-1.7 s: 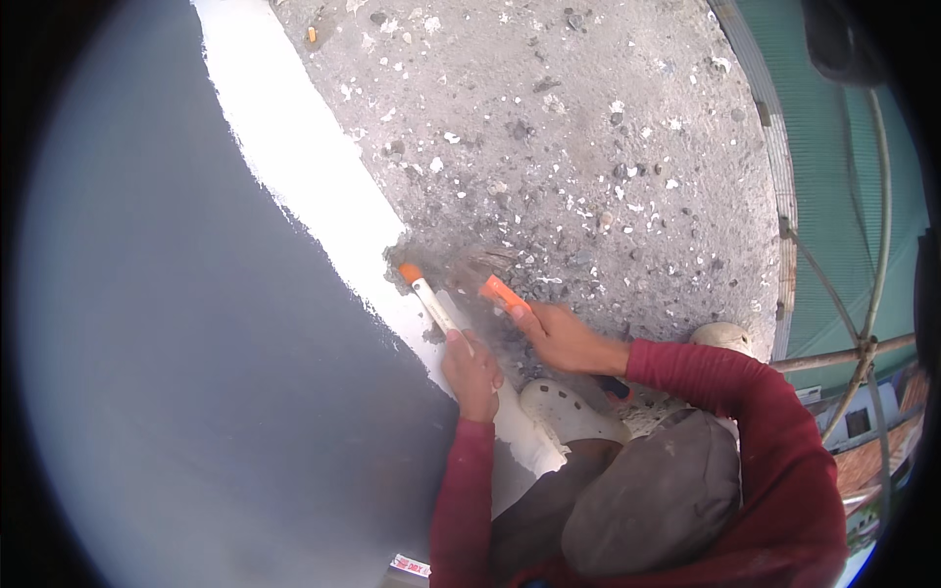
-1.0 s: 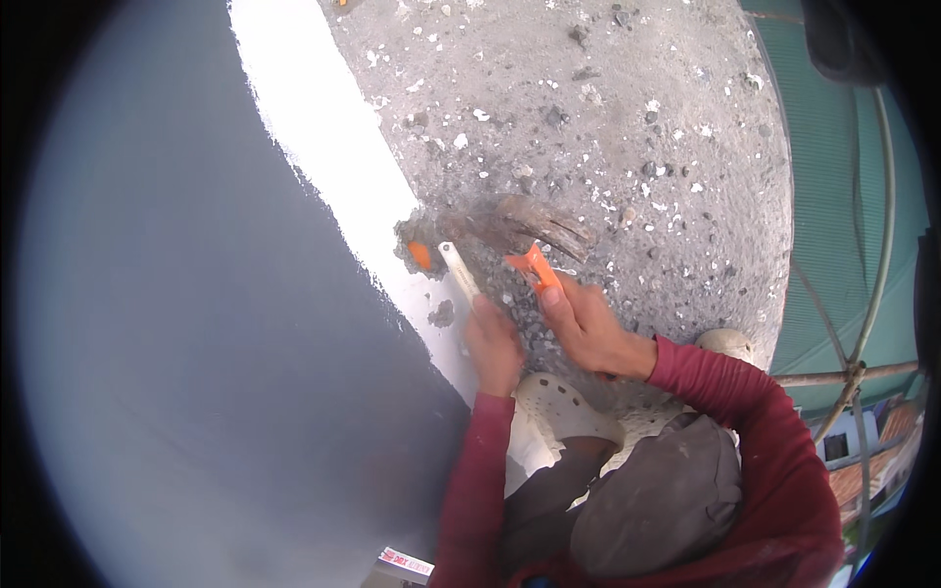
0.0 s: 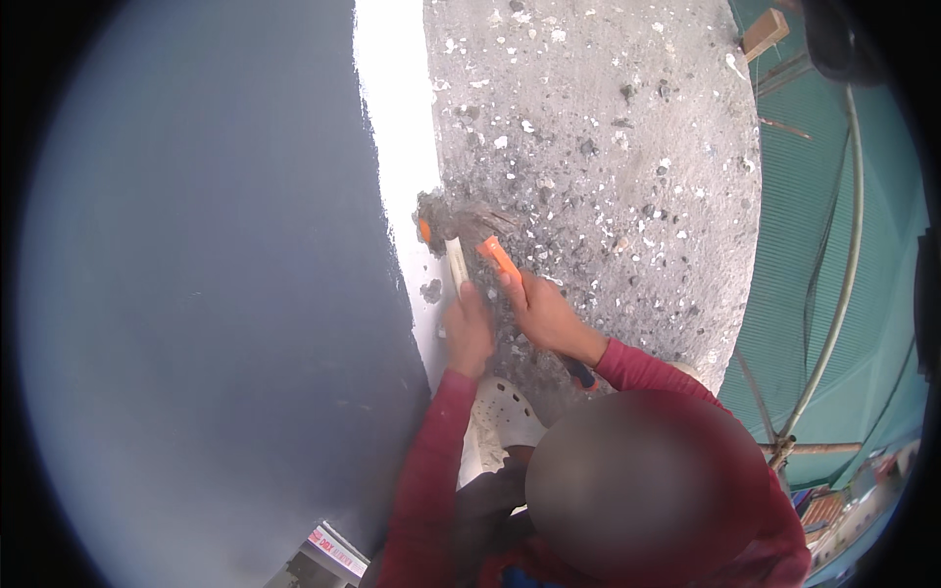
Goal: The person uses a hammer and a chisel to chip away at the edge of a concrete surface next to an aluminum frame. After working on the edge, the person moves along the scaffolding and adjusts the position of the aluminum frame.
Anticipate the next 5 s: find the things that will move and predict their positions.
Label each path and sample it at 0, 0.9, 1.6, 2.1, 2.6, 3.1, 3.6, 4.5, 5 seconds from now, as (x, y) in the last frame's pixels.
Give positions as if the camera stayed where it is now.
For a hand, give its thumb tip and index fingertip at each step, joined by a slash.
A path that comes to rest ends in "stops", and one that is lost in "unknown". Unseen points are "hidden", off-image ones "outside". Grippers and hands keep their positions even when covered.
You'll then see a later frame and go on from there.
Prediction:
claw hammer with orange and blue handle: (507, 268) (537, 271) (516, 263) (554, 265) (555, 286) (554, 251) (548, 263) (562, 262) (519, 243)
white-handled chisel: (459, 270) (482, 254) (472, 247) (472, 242) (471, 246) (466, 249) (467, 245) (459, 232) (463, 238)
left hand: (466, 285)/(485, 317) (493, 273)/(491, 287) (482, 263)/(497, 281) (477, 258)/(502, 284) (475, 260)/(491, 288) (471, 262)/(490, 289) (473, 261)/(491, 287) (464, 247)/(485, 273) (469, 247)/(487, 276)
right hand: (517, 273)/(513, 276) (540, 289)/(534, 312) (536, 298)/(543, 307) (558, 308)/(554, 314) (564, 334)/(558, 331) (561, 295)/(559, 311) (549, 295)/(550, 310) (561, 301)/(554, 303) (535, 270)/(543, 287)

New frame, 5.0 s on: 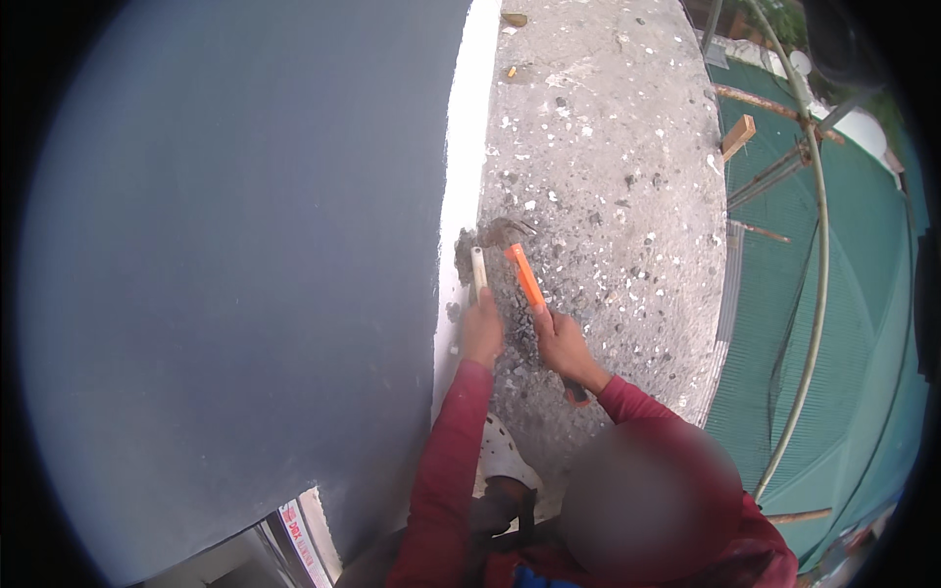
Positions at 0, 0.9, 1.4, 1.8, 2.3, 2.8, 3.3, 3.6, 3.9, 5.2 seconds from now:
claw hammer with orange and blue handle: (531, 287) (546, 294) (577, 280) (568, 302) (571, 306) (525, 285) (540, 279) (539, 285) (526, 284) (583, 281)
white-handled chisel: (481, 279) (477, 276) (484, 264) (477, 271) (478, 270) (474, 269) (475, 269) (476, 267) (477, 266) (515, 216)
left hand: (485, 288)/(495, 317) (482, 289)/(492, 312) (494, 273)/(511, 283) (479, 280)/(498, 291) (477, 285)/(490, 309) (472, 282)/(489, 309) (473, 280)/(491, 306) (476, 280)/(492, 307) (479, 277)/(492, 302) (506, 228)/(528, 236)
right hand: (542, 309)/(543, 328) (545, 308)/(540, 331) (580, 300)/(572, 334) (573, 319)/(568, 349) (576, 326)/(570, 352) (532, 311)/(535, 322) (534, 306)/(530, 322) (537, 309)/(534, 324) (532, 304)/(532, 329) (582, 295)/(572, 329)

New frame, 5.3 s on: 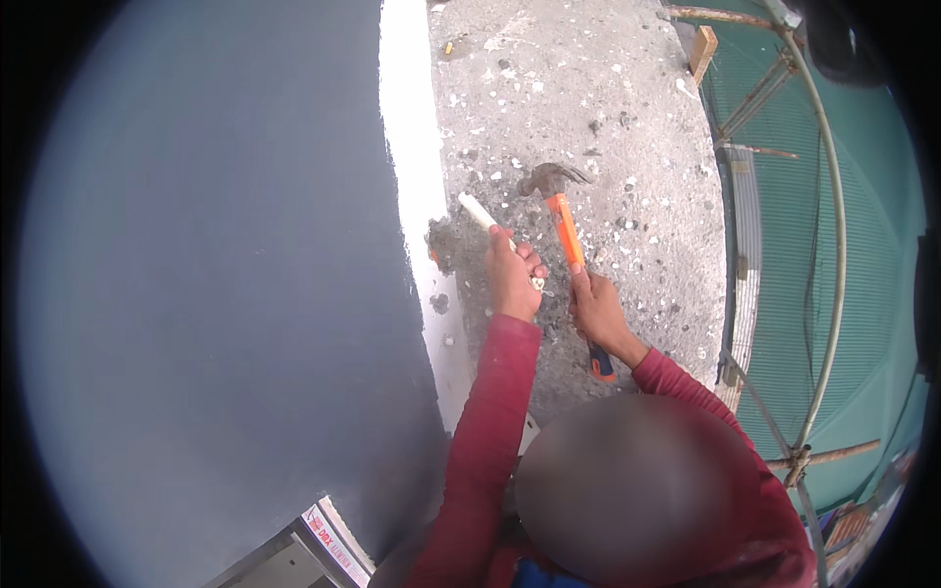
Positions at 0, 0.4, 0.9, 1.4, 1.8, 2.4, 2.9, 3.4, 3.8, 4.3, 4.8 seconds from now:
claw hammer with orange and blue handle: (572, 250) (562, 267) (564, 261) (557, 265) (563, 266) (520, 303) (544, 283) (548, 302) (518, 296) (539, 269) (531, 275)
white-handled chisel: (491, 226) (479, 294) (463, 263) (483, 292) (470, 273) (474, 287) (472, 279) (470, 277) (470, 280) (476, 265) (474, 267)
left hand: (486, 221)/(513, 229) (476, 292)/(487, 306) (475, 289)/(497, 307) (481, 289)/(501, 312) (477, 293)/(499, 314) (469, 296)/(493, 316) (471, 293)/(492, 314) (469, 291)/(487, 314) (470, 289)/(487, 315) (470, 275)/(495, 297) (469, 279)/(494, 300)
right hand: (576, 265)/(574, 300) (566, 283)/(570, 313) (567, 276)/(569, 310) (561, 282)/(563, 314) (570, 283)/(568, 313) (529, 323)/(535, 332) (543, 313)/(543, 331) (537, 324)/(536, 338) (530, 314)/(536, 332) (549, 300)/(552, 312) (537, 300)/(544, 315)

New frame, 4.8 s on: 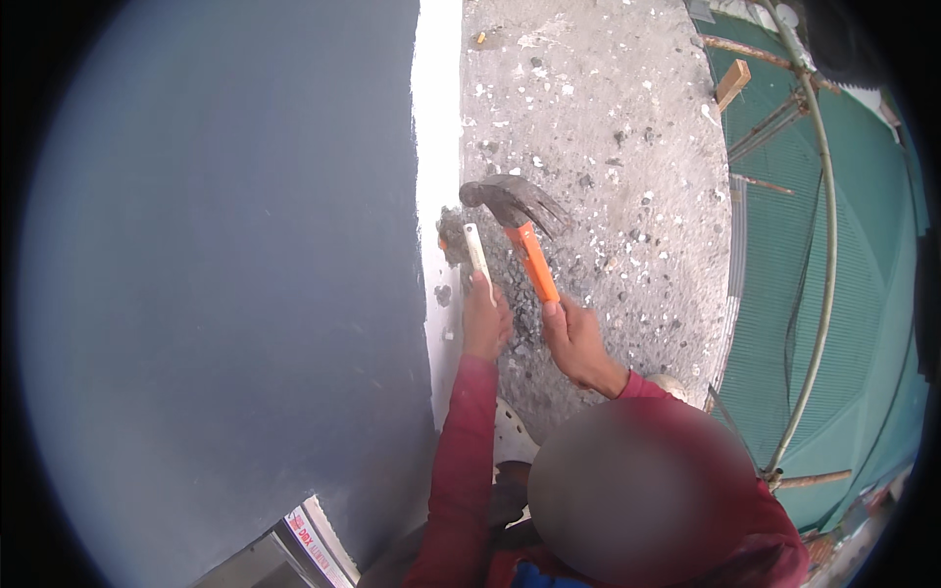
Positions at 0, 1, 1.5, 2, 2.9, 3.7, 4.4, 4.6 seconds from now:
claw hammer with orange and blue handle: (541, 276) (522, 283) (561, 280) (526, 271) (569, 285) (525, 285) (546, 295) (560, 266)
white-handled chisel: (479, 262) (475, 267) (476, 264) (474, 263) (524, 315) (474, 278) stops
left hand: (473, 274)/(496, 298) (469, 274)/(491, 298) (470, 272)/(493, 297) (474, 272)/(495, 297) (522, 317)/(525, 332) (475, 290)/(497, 317) stops
right hand: (546, 302)/(549, 318) (533, 310)/(538, 320) (538, 300)/(539, 309) (535, 292)/(542, 305) (575, 306)/(573, 334) (537, 301)/(542, 324) (534, 316)/(540, 326) (559, 301)/(555, 320)

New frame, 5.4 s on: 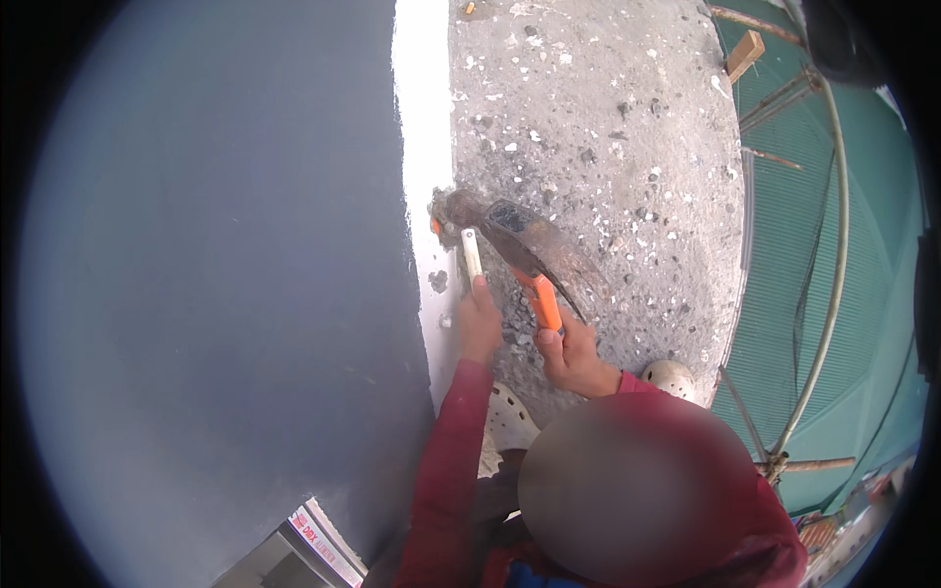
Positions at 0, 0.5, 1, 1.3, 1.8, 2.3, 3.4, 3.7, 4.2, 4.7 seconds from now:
claw hammer with orange and blue handle: (545, 301) (544, 297) (551, 279) (533, 297) (529, 284) (564, 261) (528, 255) (521, 252) (574, 240) (604, 245)
white-handled chisel: (473, 263) (472, 264) (471, 265) (471, 265) (463, 268) (473, 247) (467, 252) (465, 252) (473, 242) (469, 236)
left hand: (478, 276)/(491, 303) (474, 278)/(497, 307) (477, 276)/(488, 305) (475, 276)/(487, 304) (467, 281)/(485, 308) (475, 260)/(495, 285) (466, 259)/(487, 279) (467, 260)/(485, 280) (470, 237)/(490, 249) (462, 243)/(490, 259)
right hand: (537, 327)/(538, 322) (536, 321)/(533, 307) (544, 299)/(547, 319) (531, 314)/(533, 323) (532, 310)/(534, 323) (571, 298)/(564, 314) (538, 280)/(538, 301) (532, 271)/(544, 301) (580, 258)/(574, 298) (612, 266)/(604, 305)

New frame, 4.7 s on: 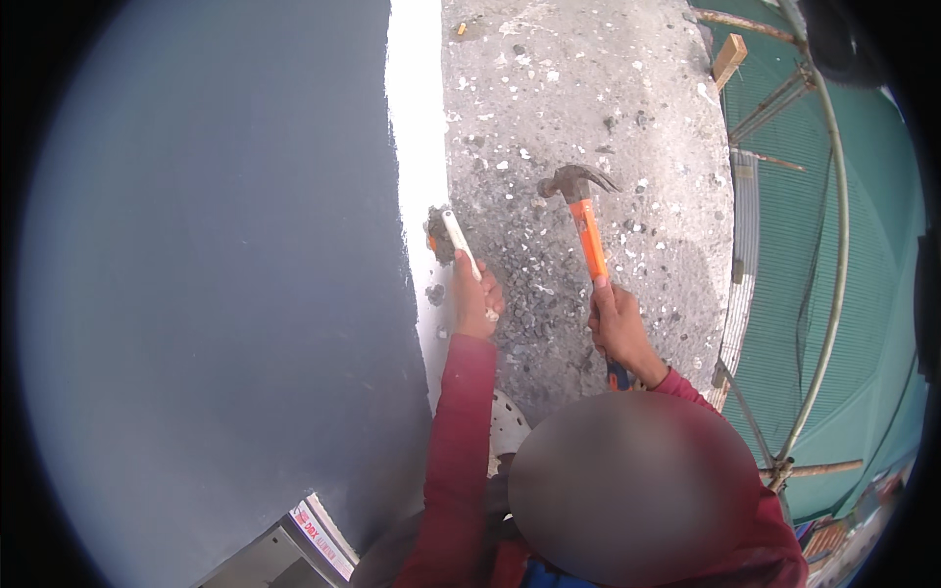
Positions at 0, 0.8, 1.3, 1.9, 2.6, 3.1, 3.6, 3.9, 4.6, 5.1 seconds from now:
claw hammer with orange and blue handle: (594, 257) (589, 262) (568, 221) (528, 194) (528, 194) (518, 183) (527, 220) (511, 289) (504, 281) (503, 292)
white-handled chisel: (465, 251) (478, 273) (484, 271) (485, 324) (488, 331) (484, 310) (465, 285) (462, 286) stops
left hand: (458, 258)/(485, 273) (469, 271)/(496, 289) (485, 284)/(509, 304) (491, 332)/(509, 348) (494, 342)/(509, 360) (486, 319)/(505, 329) (461, 290)/(483, 300) (460, 295)/(483, 305) (455, 299)/(477, 310) (456, 300)/(479, 313)
right hand: (601, 277)/(595, 315) (595, 281)/(589, 319) (578, 252)/(591, 255) (451, 261)/(458, 260) (453, 264)/(458, 267) (519, 207)/(521, 187) (527, 239)/(537, 241) (518, 286)/(515, 304) (515, 298)/(513, 316) (514, 298)/(512, 320)

